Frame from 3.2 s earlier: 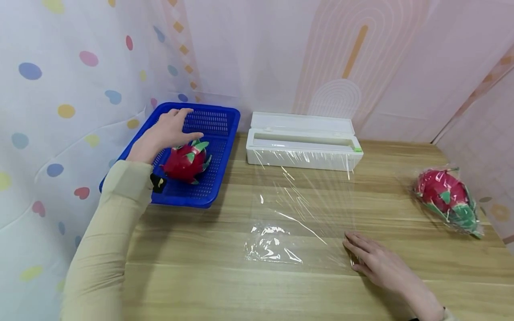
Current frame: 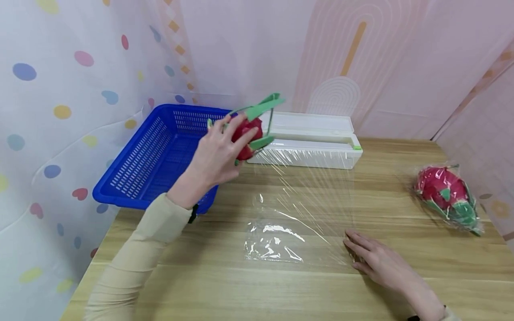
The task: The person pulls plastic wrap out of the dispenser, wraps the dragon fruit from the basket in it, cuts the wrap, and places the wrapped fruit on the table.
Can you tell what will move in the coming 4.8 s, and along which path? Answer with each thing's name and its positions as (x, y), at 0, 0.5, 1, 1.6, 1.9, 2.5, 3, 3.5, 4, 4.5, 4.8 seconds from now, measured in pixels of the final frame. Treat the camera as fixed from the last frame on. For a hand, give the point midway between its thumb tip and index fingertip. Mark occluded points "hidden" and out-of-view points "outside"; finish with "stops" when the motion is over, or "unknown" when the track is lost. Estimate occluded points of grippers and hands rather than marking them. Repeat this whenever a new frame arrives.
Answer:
red dragon fruit with green leaves: (247, 136) (290, 176) (304, 198) (305, 205) (303, 203) (301, 203) (296, 202) stops
left hand: (237, 143) (277, 185) (293, 205) (295, 211) (294, 209) (290, 211) (263, 239) (252, 258) (247, 248) (249, 245) (250, 234)
right hand: (335, 251) (335, 251) (335, 251) (334, 251) (334, 251) (334, 251) (334, 247) (334, 250) (334, 252) (337, 234) (342, 219)

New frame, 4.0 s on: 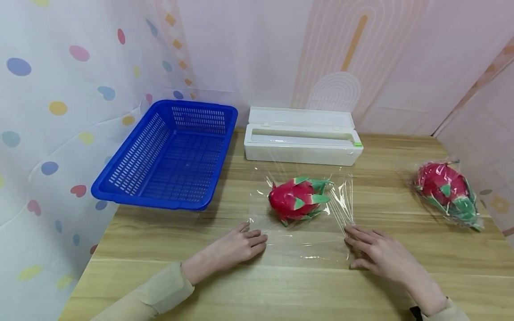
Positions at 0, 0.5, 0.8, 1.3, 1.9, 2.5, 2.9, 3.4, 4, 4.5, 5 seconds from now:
clear plastic wrap sheet: (302, 216) (302, 207) (303, 201) (303, 197) (301, 195) stops
left hand: (247, 245) (249, 242) (249, 231) (248, 228) (245, 219) (247, 217) (248, 217) (254, 212) (267, 197) (271, 196) (274, 205)
right hand: (333, 249) (337, 231) (342, 216) (336, 198) (317, 179) (303, 177) (299, 183) (292, 200) (292, 200) (298, 205) (298, 201)

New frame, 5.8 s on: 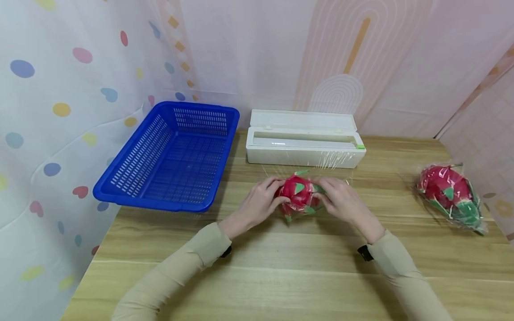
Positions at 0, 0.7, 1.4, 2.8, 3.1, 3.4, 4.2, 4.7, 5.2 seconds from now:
red dragon fruit with green leaves: (298, 193) (295, 188) (297, 185) (298, 176) (299, 176) (305, 178) (301, 186) stops
clear plastic wrap sheet: (300, 189) (299, 184) (300, 182) (300, 175) (301, 175) (305, 177) (302, 182) stops
left hand: (276, 190) (276, 191) (275, 191) (277, 177) (283, 175) (294, 178) (277, 178) (284, 182) (287, 182)

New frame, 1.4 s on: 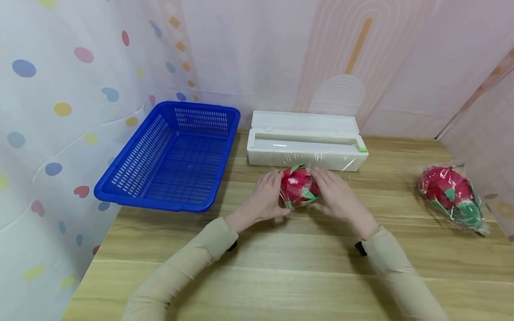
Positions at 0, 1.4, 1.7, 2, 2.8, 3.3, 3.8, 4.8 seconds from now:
red dragon fruit with green leaves: (298, 185) (299, 176) (301, 176) (306, 178) (303, 187) (304, 186) (306, 186) (299, 187)
left hand: (275, 191) (277, 177) (284, 175) (295, 178) (278, 178) (285, 183) (287, 182) (326, 159)
right hand: (296, 188) (298, 179) (298, 178) (299, 180) (297, 188) (296, 187) (299, 186) (351, 152)

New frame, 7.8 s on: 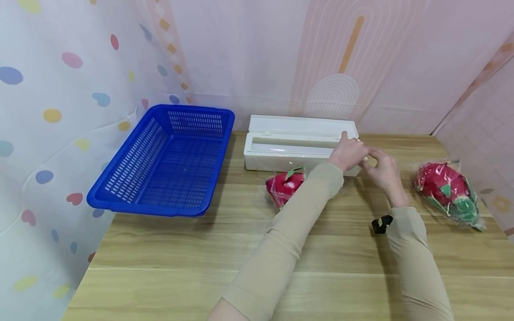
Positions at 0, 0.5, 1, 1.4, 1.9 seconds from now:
left hand: (350, 158) (350, 160) (346, 154) (333, 152) (326, 151)

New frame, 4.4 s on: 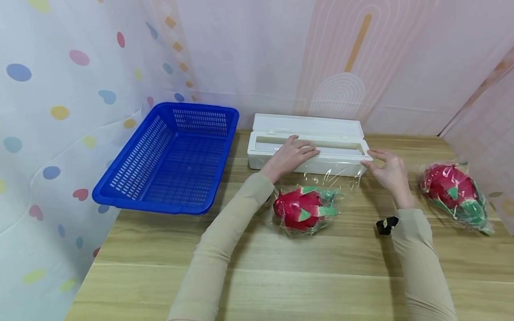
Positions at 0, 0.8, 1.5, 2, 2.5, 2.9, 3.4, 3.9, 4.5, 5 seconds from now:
left hand: (299, 152) (284, 151) (259, 149) (248, 150) (241, 149) (243, 150) (243, 153) (267, 177) (285, 213) (284, 207)
right hand: (351, 156) (351, 156) (351, 157) (351, 156) (351, 156) (353, 156) (359, 151) (335, 182) (304, 212) (303, 207)

